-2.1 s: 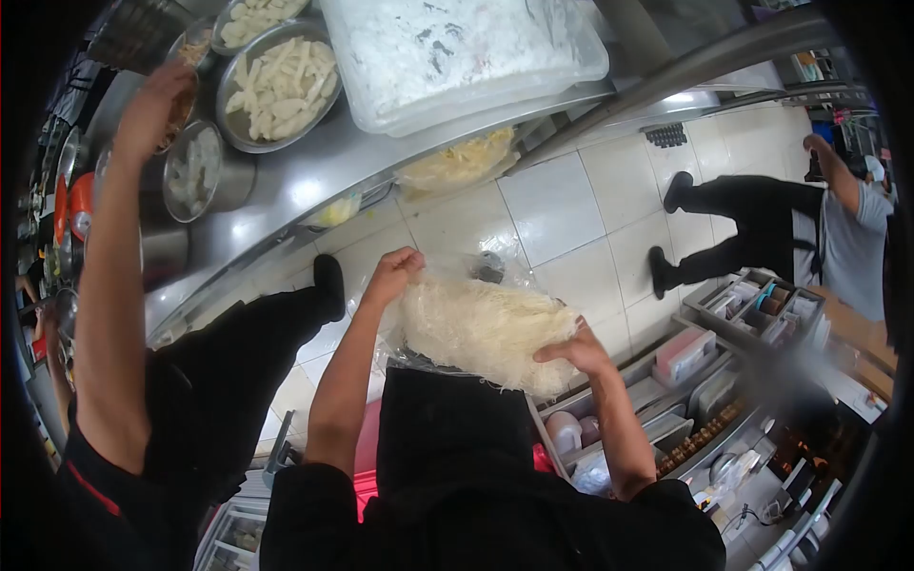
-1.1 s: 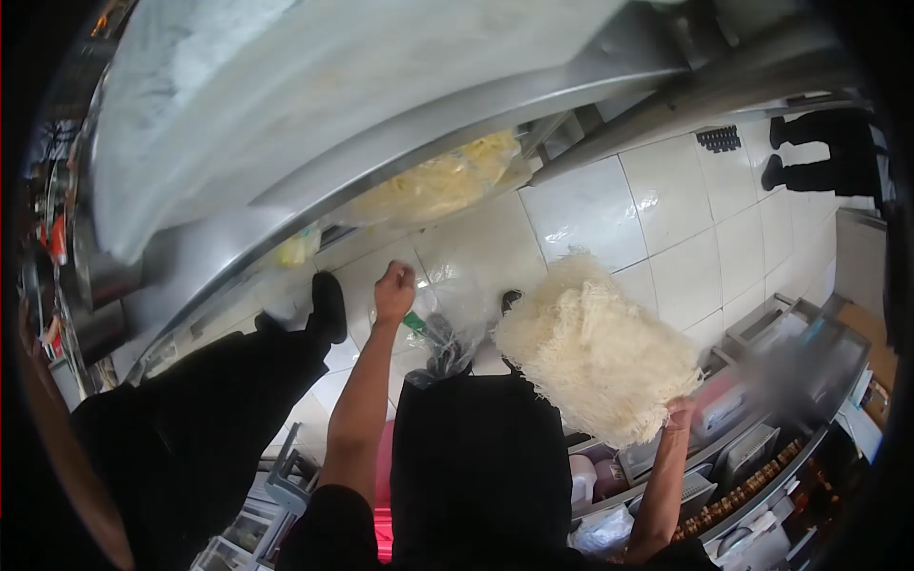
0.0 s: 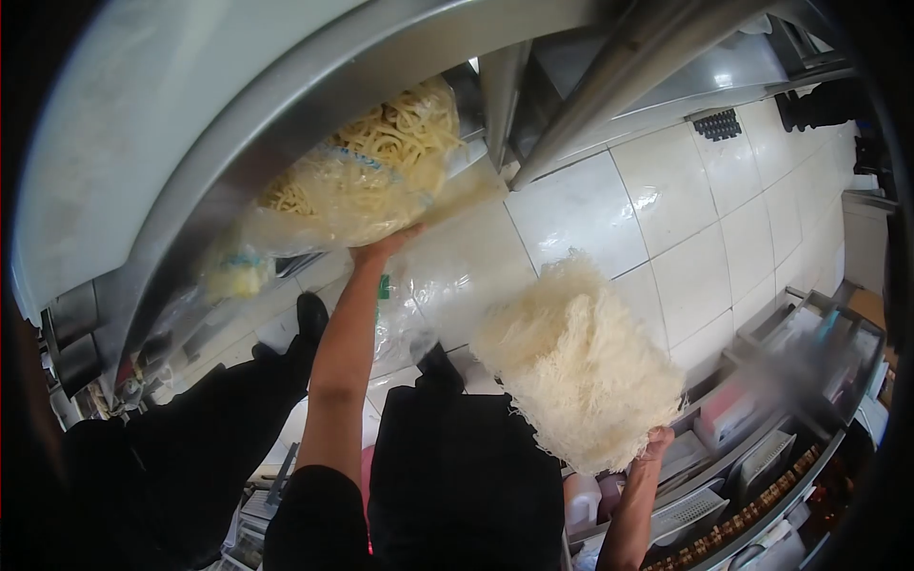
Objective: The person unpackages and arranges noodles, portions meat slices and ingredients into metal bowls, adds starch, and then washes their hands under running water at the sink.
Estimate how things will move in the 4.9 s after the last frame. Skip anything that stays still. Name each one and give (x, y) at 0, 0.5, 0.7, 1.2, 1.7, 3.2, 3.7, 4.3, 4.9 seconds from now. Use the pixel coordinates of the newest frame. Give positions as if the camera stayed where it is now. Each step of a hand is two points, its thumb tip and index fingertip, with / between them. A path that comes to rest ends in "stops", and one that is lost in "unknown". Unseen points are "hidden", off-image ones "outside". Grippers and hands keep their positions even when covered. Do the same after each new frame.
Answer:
block of dried white rice noodles: (578, 368) (567, 346) (550, 337) (488, 288) (467, 273) hidden hidden hidden hidden
clear plastic noodle bag with green print: (408, 311) (408, 365) (416, 382) (401, 392) (406, 392) (394, 331) (409, 396) (342, 534) outside
translucent plastic noodle bin: (460, 203) (454, 237) (436, 246) (423, 266) (429, 260) (462, 193) hidden hidden hidden
left hand: (418, 222)/(390, 196) (440, 271)/(394, 223) (438, 301)/(409, 260) (433, 321)/(429, 306) (438, 325)/(436, 316) (387, 238)/(376, 226) (364, 330)/(377, 334) (326, 513)/(345, 502) (232, 525)/(244, 511)
right hand: (636, 429)/(646, 405) (624, 415)/(627, 390) (616, 398)/(604, 364) (532, 328)/(523, 305) (491, 300)/(493, 285) (406, 193)/(407, 157) (424, 428)/(464, 330) (327, 555)/(301, 526) outside/(197, 560)

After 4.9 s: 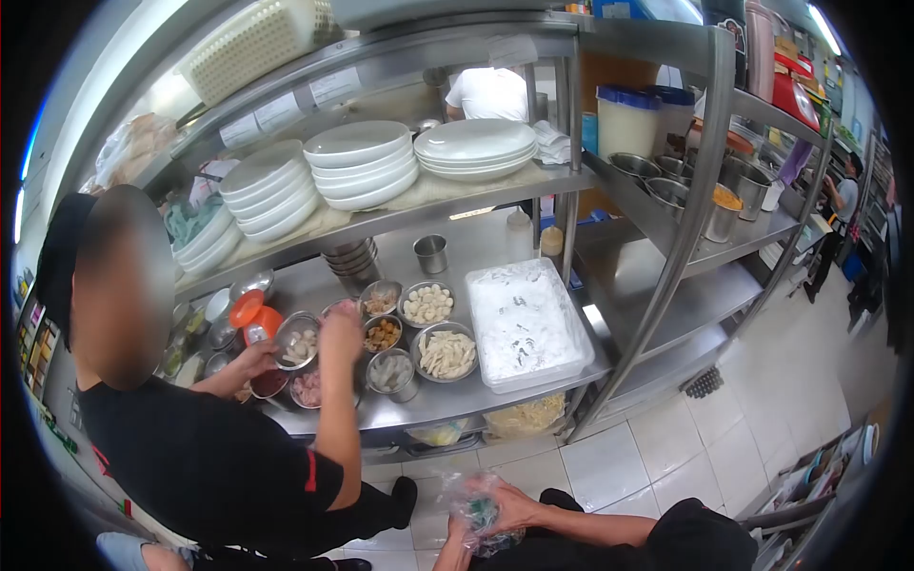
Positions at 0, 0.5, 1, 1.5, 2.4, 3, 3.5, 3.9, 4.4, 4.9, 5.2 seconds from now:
clear plastic noodle bag with green print: (480, 511) (514, 463) (518, 454) (512, 457) (467, 491) (443, 567) (424, 492) (442, 455) (448, 414) (455, 409) (460, 422)
left hand: (467, 490)/(475, 487) (477, 452)/(506, 445) (503, 446)/(496, 448) (511, 444)/(472, 432) (461, 489)/(446, 478) (442, 549)/(442, 549) (409, 502)/(400, 494) (421, 459)/(419, 452) (446, 403)/(413, 400) (466, 391)/(435, 389) (457, 411)/(438, 408)
right hand: (480, 530)/(471, 479) (502, 475)/(502, 454) (528, 462)/(519, 416) (508, 458)/(494, 442) (470, 491)/(438, 442) (477, 458)/(476, 447) (454, 465)/(421, 434) (484, 462)/(420, 414) (467, 429)/(425, 382) (463, 420)/(435, 383) (472, 432)/(435, 398)

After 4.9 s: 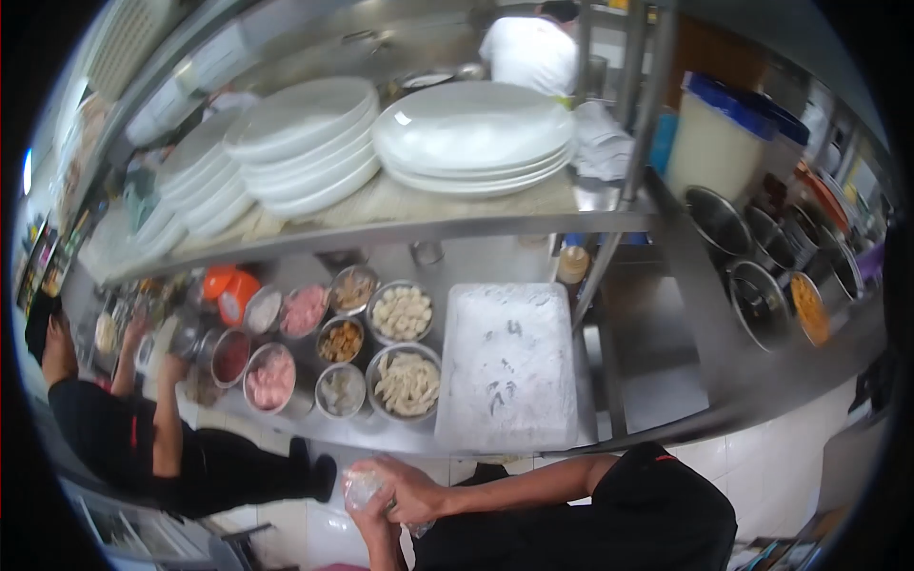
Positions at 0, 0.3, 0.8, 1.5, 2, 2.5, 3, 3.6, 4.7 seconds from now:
clear plastic noodle bag with green print: (374, 497) (380, 505) (337, 535) (248, 496) (224, 479) (208, 468) (212, 470) (216, 476) (202, 475)
steel mixing bowl: hidden (187, 334) (187, 334) (187, 334) (187, 334) (181, 331) (184, 329) (184, 329) (194, 426)
left hand: (388, 485)/(361, 461) (381, 490)/(365, 478) (329, 522)/(318, 518) (245, 484)/(242, 476) (219, 457)/(220, 463) (198, 446)/(203, 451) (202, 447)/(208, 453) (207, 453)/(213, 458) (188, 441)/(198, 450)
right hand: (382, 506)/(358, 462) (390, 520)/(358, 473) (343, 405)/(340, 396) (235, 373)/(236, 372) (188, 331)/(198, 323) (189, 322)/(192, 326) (188, 313)/(191, 312) (187, 311)/(190, 309) (189, 400)/(198, 404)

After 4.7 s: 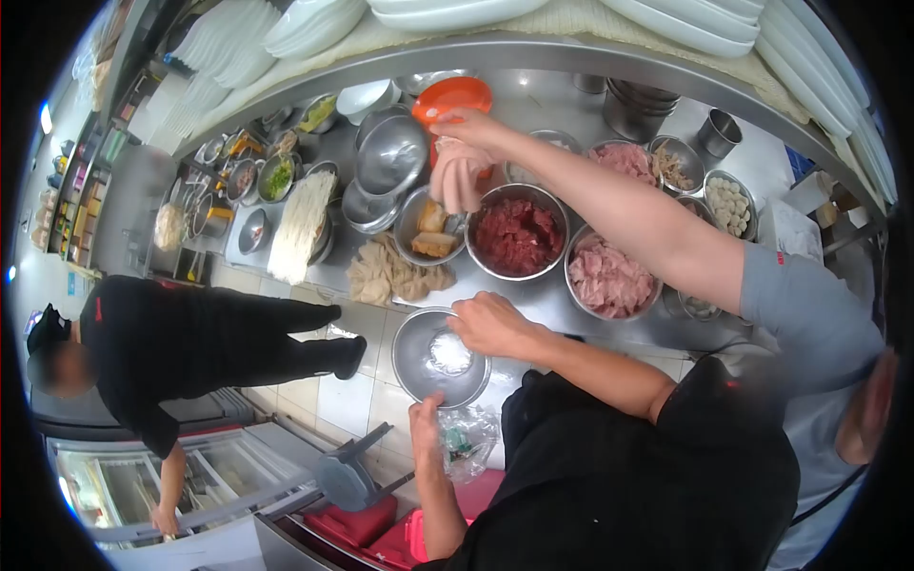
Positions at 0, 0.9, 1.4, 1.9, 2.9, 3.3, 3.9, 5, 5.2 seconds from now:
clear plastic noodle bag with green print: (466, 440) (488, 424) (523, 426) (533, 423) (545, 397) (554, 383) (552, 381) (563, 404) (580, 395)
steel mixing bowl: (441, 358) (465, 340) (494, 327) (498, 330) (524, 300) (523, 293) (526, 285) (526, 310) (544, 301)
left hand: (432, 389)/(437, 395) (465, 382)/(472, 377) (493, 373)/(500, 372) (501, 376)/(512, 373) (517, 345)/(524, 340) (528, 326)/(534, 323) (519, 325)/(524, 322) (529, 349)/(525, 358) (548, 337)/(539, 352)
right hand: (455, 318)/(468, 320) (633, 219)/(638, 197) (787, 114)/(805, 90) unknown

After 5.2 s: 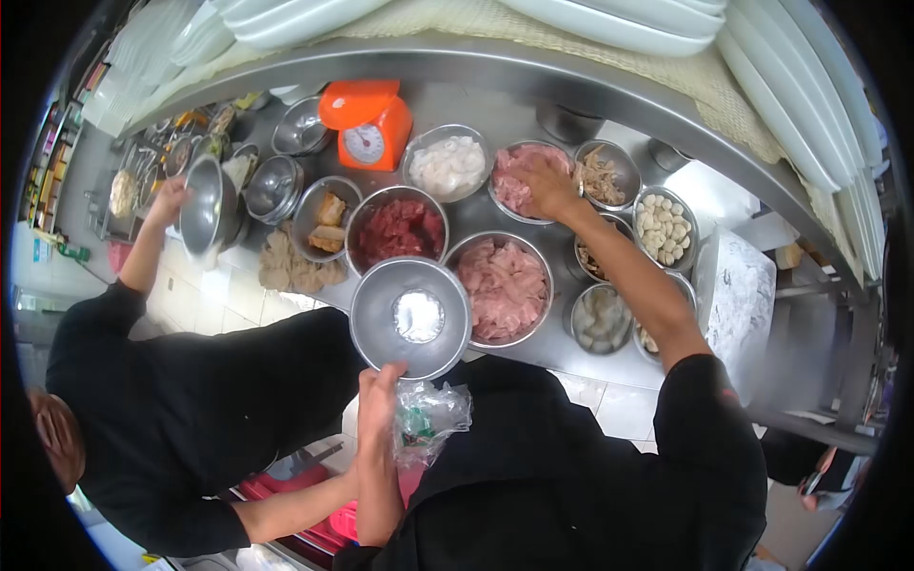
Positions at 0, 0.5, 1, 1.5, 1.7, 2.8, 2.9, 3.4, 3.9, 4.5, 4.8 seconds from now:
clear plastic noodle bag with green print: (430, 420) (462, 420) (487, 419) (486, 389) (445, 389) (262, 344) (264, 346) (259, 315) (249, 297) stops
steel mixing bowl: (410, 318) (433, 320) (462, 323) (473, 289) (430, 284) (258, 260) (261, 260) (274, 234) (273, 223) stops
handful of pink meat slices: hidden (532, 178) (549, 150) (472, 290) (433, 282) (264, 258) (267, 258) (279, 231) (277, 221) stops
white squid slice: hidden hidden hidden hidden hidden hidden hidden hidden (459, 162) (480, 163) (484, 174)
left hand: (398, 360)/(397, 369) (424, 363)/(422, 373) (455, 368)/(460, 375) (460, 327)/(468, 337) (410, 326)/(422, 329) (242, 290)/(255, 298) (245, 292)/(256, 299) (250, 260)/(260, 267) (248, 246)/(258, 255) stops
right hand: (528, 198)/(513, 168) (530, 174)/(518, 165) (541, 126)/(536, 125) (492, 254)/(470, 245) (542, 169)/(531, 150) (453, 183)/(452, 173) (449, 176)/(448, 167) (468, 96)/(457, 100) (464, 166)/(460, 153) (469, 115)/(477, 120) (481, 124)/(486, 128)

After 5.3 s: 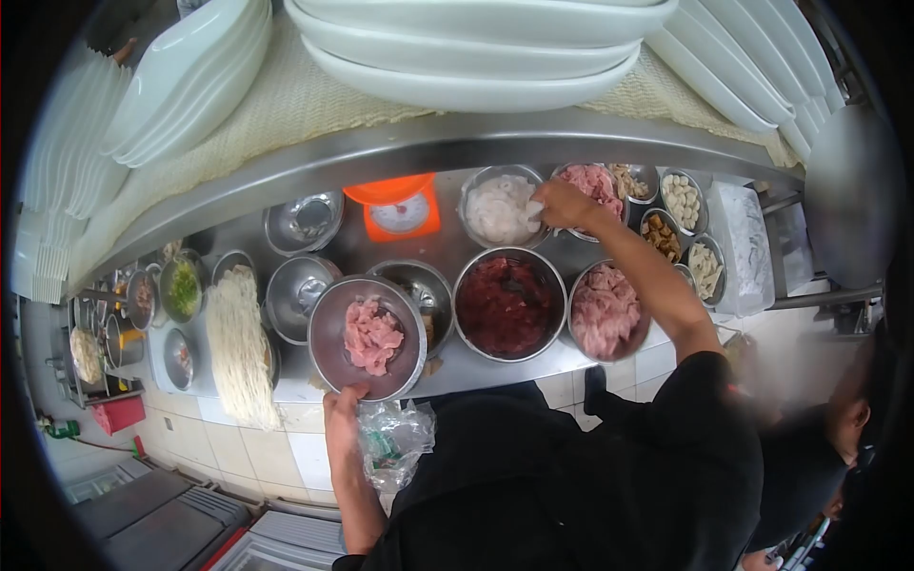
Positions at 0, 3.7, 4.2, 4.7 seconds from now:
clear plastic noodle bag with green print: (394, 443) (575, 321) (580, 317) (512, 456)
steel mixing bowl: (367, 338) (581, 230) (610, 227) (545, 312)
handful of pink meat slices: (373, 334) (585, 232) (613, 232) hidden
handful of white starch-coated food: hidden (716, 216) (743, 196) (602, 331)
left hand: (355, 382)/(362, 385) (583, 254)/(555, 259) (601, 245)/(576, 257) (528, 361)/(496, 358)
right hand: (538, 218)/(532, 205) (725, 205)/(721, 202) (749, 186)/(744, 174) (621, 291)/(588, 263)

